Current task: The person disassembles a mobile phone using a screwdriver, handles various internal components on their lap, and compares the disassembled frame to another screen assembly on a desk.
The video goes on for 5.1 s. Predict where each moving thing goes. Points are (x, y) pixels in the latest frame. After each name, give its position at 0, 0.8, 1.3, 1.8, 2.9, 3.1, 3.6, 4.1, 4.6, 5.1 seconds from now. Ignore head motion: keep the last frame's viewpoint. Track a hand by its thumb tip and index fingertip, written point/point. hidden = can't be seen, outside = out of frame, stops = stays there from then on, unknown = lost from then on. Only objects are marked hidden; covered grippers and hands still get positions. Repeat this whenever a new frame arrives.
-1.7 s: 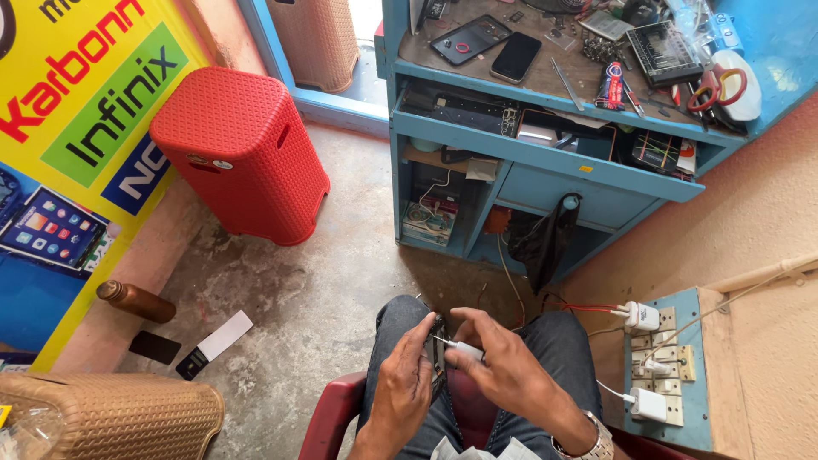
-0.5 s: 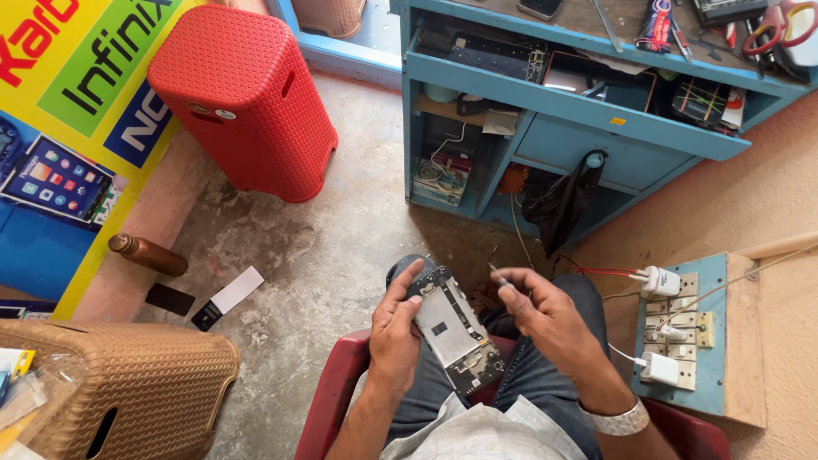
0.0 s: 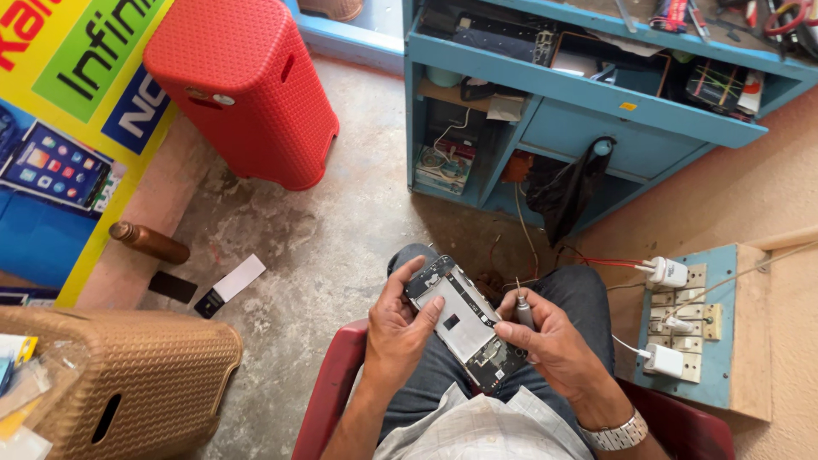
disassembled phone frame: (463, 322) (464, 316) (469, 311) (469, 312) (472, 338) (471, 340) (467, 341) (472, 342) (476, 344) (479, 343)
silver precision screwdriver: (524, 314) (513, 296) (515, 285) (517, 285) (487, 302) (486, 301) (500, 305) (514, 284) (505, 293) (513, 287)
left hand: (441, 299)/(425, 259) (444, 318)/(424, 260) (449, 350)/(452, 296) (440, 314)/(457, 303) (452, 315)/(457, 300) (451, 314)/(456, 305) (445, 304)/(453, 313) (448, 305)/(459, 311) stops
right hand: (501, 326)/(501, 311) (488, 307)/(493, 285) (487, 290)/(488, 276) (489, 295)/(493, 278) (465, 303)/(470, 284) (465, 302)/(470, 285) (472, 300)/(475, 279) (484, 294)/(481, 274) (473, 294)/(481, 270) (477, 299)/(476, 276)

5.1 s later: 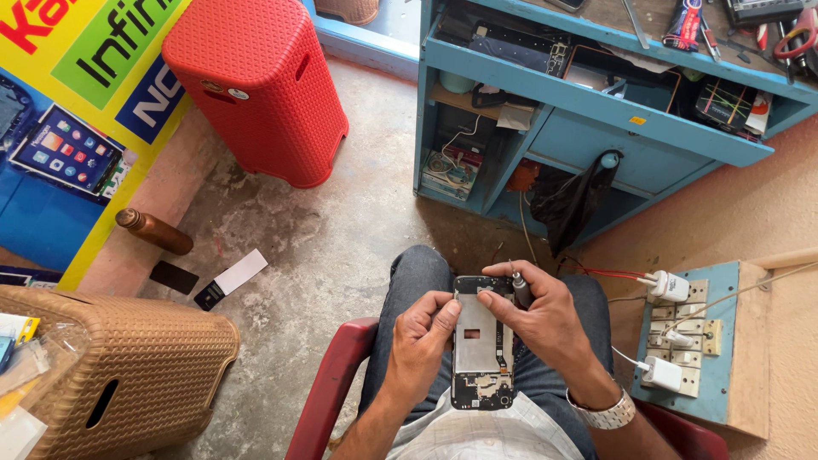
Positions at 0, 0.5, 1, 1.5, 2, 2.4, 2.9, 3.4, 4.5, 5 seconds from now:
disassembled phone frame: (483, 342) (479, 347) (477, 349) (469, 343) (473, 345) (467, 336) (475, 333) (542, 336) (551, 351) (552, 351)
silver precision screwdriver: (520, 289) (518, 293) (512, 301) (516, 294) (508, 296) (530, 282) (533, 274) (598, 340) (590, 343) (587, 342)
left hand: (455, 305)/(467, 308) (460, 305)/(468, 318) (465, 314)/(469, 314) (453, 294)/(464, 302) (462, 300)/(466, 305) (448, 290)/(462, 297) (449, 289)/(463, 294) (522, 298)/(531, 305) (531, 314)/(538, 320) (531, 314)/(539, 320)
right hand: (483, 298)/(484, 276) (475, 303)/(485, 288) (472, 307)/(489, 292) (480, 299)/(475, 285) (475, 298)/(486, 281) (504, 286)/(493, 271) (533, 288)/(530, 253) (606, 351)/(596, 314) (565, 331)/(572, 321) (562, 330)/(570, 320)

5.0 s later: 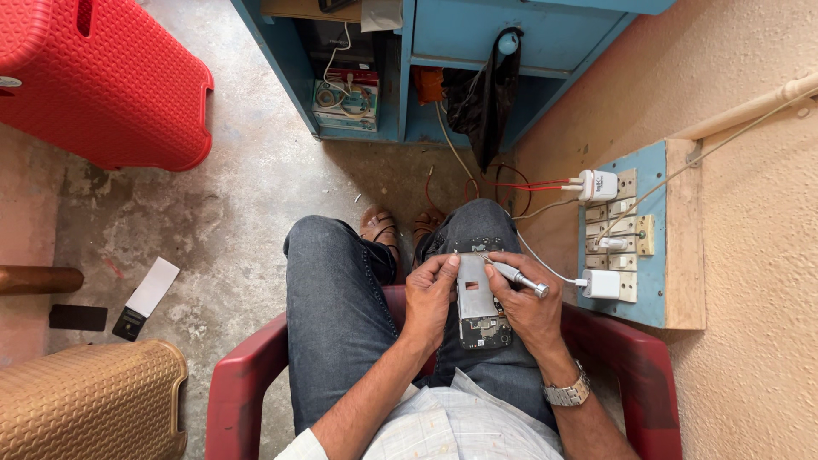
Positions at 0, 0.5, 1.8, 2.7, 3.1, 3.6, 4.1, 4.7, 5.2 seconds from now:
disassembled phone frame: (482, 293) (481, 292) (480, 293) (479, 293) (479, 294) (479, 294) (473, 298) (469, 300) (462, 305)
silver precision screwdriver: (514, 275) (516, 275) (513, 274) (514, 277) (513, 278) (511, 277) (523, 271) (514, 263) (497, 288)
left hand: (454, 258)/(466, 259) (455, 257)/(465, 259) (455, 258)/(465, 261) (454, 259)/(465, 260) (453, 258)/(465, 259) (453, 258)/(465, 259) (459, 255)/(469, 258) (450, 302)/(458, 293) (445, 301)/(454, 291)
right hand: (486, 270)/(492, 256) (486, 268)/(492, 254) (485, 269)/(492, 255) (486, 270)/(492, 258) (486, 270)/(491, 258) (484, 271)/(489, 258) (496, 266)/(495, 251) (488, 260)/(489, 246) (471, 295)/(472, 278)

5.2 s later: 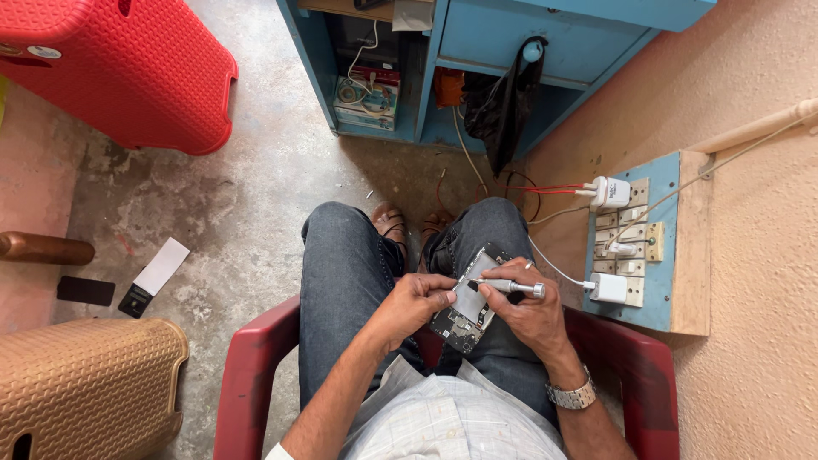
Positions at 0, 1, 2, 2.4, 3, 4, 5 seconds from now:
disassembled phone frame: (472, 302) (472, 298) (478, 282) (463, 232) (448, 270) (458, 273) (422, 225)
silver precision screwdriver: (507, 286) (520, 268) (547, 257) (532, 265) (515, 245) (505, 242) (516, 246)
left hand: (454, 297)/(463, 288) (454, 298)/(463, 289) (455, 256)/(466, 242) (422, 236)/(413, 204) (414, 248)/(423, 221) (428, 270)/(437, 252) (390, 224)/(398, 202)
right hand: (482, 291)/(483, 274) (493, 269)/(497, 258) (525, 258)/(525, 237) (515, 266)/(524, 248) (500, 253)/(508, 235) (479, 252)/(491, 230) (504, 252)/(502, 239)

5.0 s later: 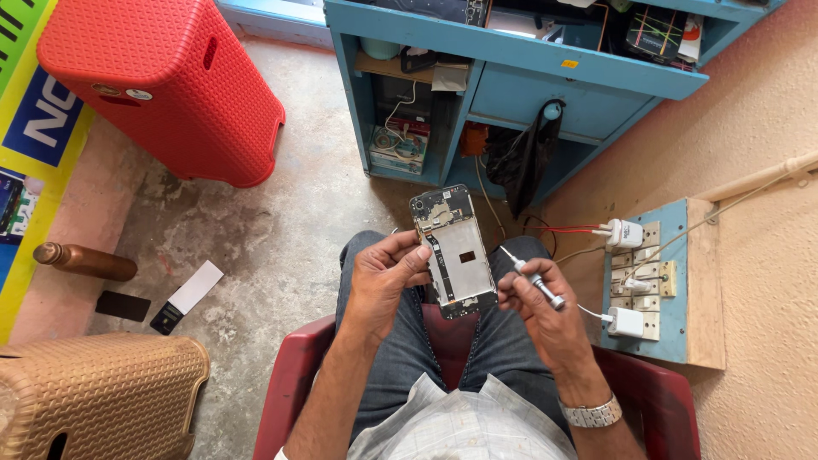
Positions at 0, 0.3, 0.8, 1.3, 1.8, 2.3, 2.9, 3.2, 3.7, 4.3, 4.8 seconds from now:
disassembled phone frame: (452, 252) (453, 253) (452, 252) (450, 252) (445, 261) (447, 260) (448, 260) (446, 259) (446, 255) (407, 271) (376, 267)
silver precision screwdriver: (534, 279) (519, 282) (520, 281) (519, 282) (515, 286) (515, 285) (515, 284) (515, 285) (517, 285) (490, 321) (572, 294)
left hand: (425, 248)/(432, 231) (426, 250)/(432, 234) (424, 253)/(431, 234) (419, 250)/(429, 236) (409, 234)/(420, 232) (395, 227)/(423, 237) (373, 224)/(419, 236) (384, 224)/(420, 232) (437, 266)/(426, 232) (417, 272)/(438, 230) (323, 252)/(406, 216)
right hand: (523, 283)/(521, 272) (502, 296)/(508, 275) (502, 299)/(509, 274) (500, 301)/(509, 276) (496, 306)/(503, 281) (497, 305)/(504, 280) (497, 304)/(504, 280) (496, 305)/(505, 280) (493, 305)/(505, 280) (459, 345)/(475, 321) (559, 294)/(558, 278)

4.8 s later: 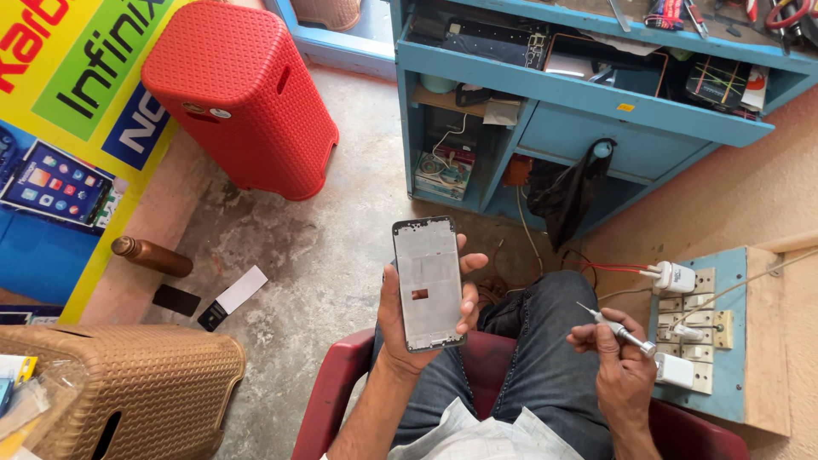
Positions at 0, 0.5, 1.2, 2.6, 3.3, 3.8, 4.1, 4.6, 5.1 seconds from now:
disassembled phone frame: (428, 284) (437, 289) (426, 297) (415, 282) (417, 279) (413, 271) (405, 273) (410, 275) (413, 288)
silver precision screwdriver: (619, 330) (603, 331) (610, 254) outside stops
left hand: (381, 264)/(460, 237) (393, 261)/(468, 243) (406, 280)/(442, 260) (417, 297)/(416, 277) (419, 290)/(417, 275) (410, 273)/(423, 268) (396, 259)/(427, 266) (403, 265)/(419, 263) (406, 287)/(425, 280)
right hand: (604, 328)/(603, 311) (617, 320)/(588, 328) (602, 265)/(599, 250) outside outside outside outside outside outside

